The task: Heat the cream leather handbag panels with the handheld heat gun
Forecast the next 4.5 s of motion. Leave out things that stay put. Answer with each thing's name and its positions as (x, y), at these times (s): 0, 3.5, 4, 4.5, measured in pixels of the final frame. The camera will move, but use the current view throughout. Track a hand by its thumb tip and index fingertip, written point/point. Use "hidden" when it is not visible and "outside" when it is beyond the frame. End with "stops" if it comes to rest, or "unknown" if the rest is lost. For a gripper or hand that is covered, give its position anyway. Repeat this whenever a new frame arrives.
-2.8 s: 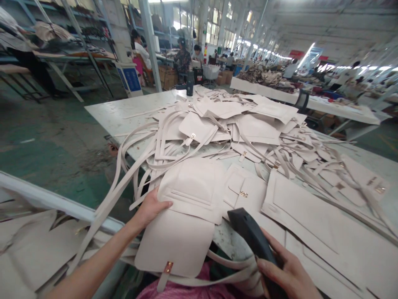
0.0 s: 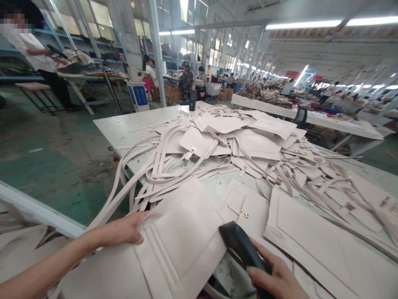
black handheld heat gun: (243, 247) hidden outside outside
cream leather panel with flap and clasp: (152, 253) (218, 123) stops
cream leather panel with zipper and buckles: (323, 245) (378, 297) (384, 295) (387, 295)
left hand: (139, 242)/(166, 223) (278, 264)/(270, 263) (279, 266)/(268, 265) (294, 278)/(285, 272)

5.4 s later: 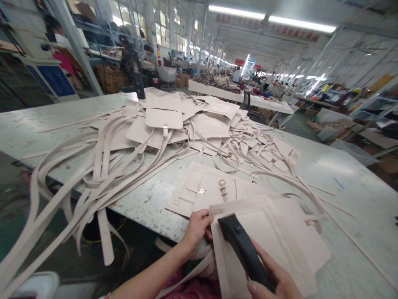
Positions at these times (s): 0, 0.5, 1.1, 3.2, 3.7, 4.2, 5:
black handheld heat gun: (286, 243) (279, 238) (277, 202) outside (321, 275) (267, 259) (210, 250)
cream leather panel with zipper and buckles: (264, 241) (251, 245) (244, 237) (255, 148) (231, 202) stops
left hand: (216, 218)/(217, 221) (210, 219)/(210, 221) (222, 233)/(222, 228) (281, 134)/(276, 137) (233, 231)/(243, 228) (232, 232)/(238, 231) unknown

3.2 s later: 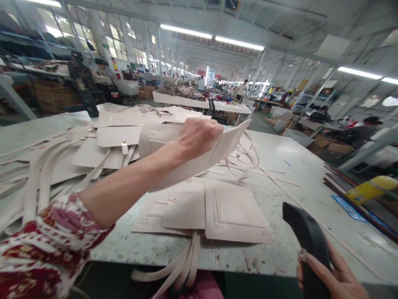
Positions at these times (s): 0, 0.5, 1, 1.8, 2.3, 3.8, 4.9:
black handheld heat gun: (309, 239) (267, 244) (231, 247) (175, 261) (173, 221) (224, 186) hidden
cream leather panel with zipper and buckles: (193, 154) (200, 206) (199, 207) (202, 208) (204, 208) (202, 211) (194, 202)
left hand: (213, 138)/(213, 141) (203, 233)/(211, 227) (202, 235)/(208, 232) unknown

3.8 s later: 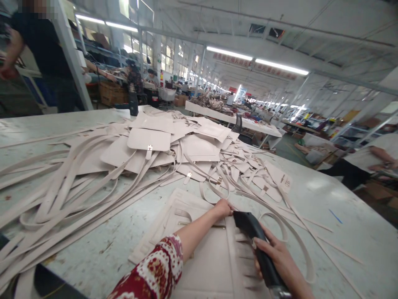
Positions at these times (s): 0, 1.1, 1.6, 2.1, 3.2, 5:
black handheld heat gun: (256, 238) hidden hidden outside outside outside
cream leather panel with zipper and buckles: (215, 253) (212, 248) (154, 147) stops
cream leather panel with flap and clasp: outside outside outside (241, 275) (239, 274) (225, 258)
left hand: (237, 211)/(235, 211) (229, 205)/(226, 203) (204, 180)/(207, 174) outside/(240, 267) outside outside

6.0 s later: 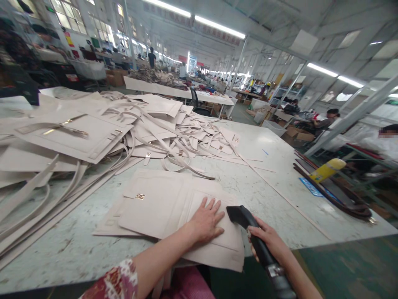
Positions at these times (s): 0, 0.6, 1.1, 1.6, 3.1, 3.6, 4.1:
black handheld heat gun: (250, 228) (250, 214) (207, 196) (201, 182) hidden hidden (182, 256)
cream leather panel with flap and clasp: (183, 216) (182, 216) (178, 221) hidden (207, 177) (198, 218) (189, 218)
left hand: (226, 231)/(227, 213) (224, 235)/(227, 219) (226, 251)/(228, 226) unknown
right hand: (249, 226)/(248, 213) (247, 209)/(248, 201) (206, 200)/(205, 186) (193, 181)/(196, 169) unknown

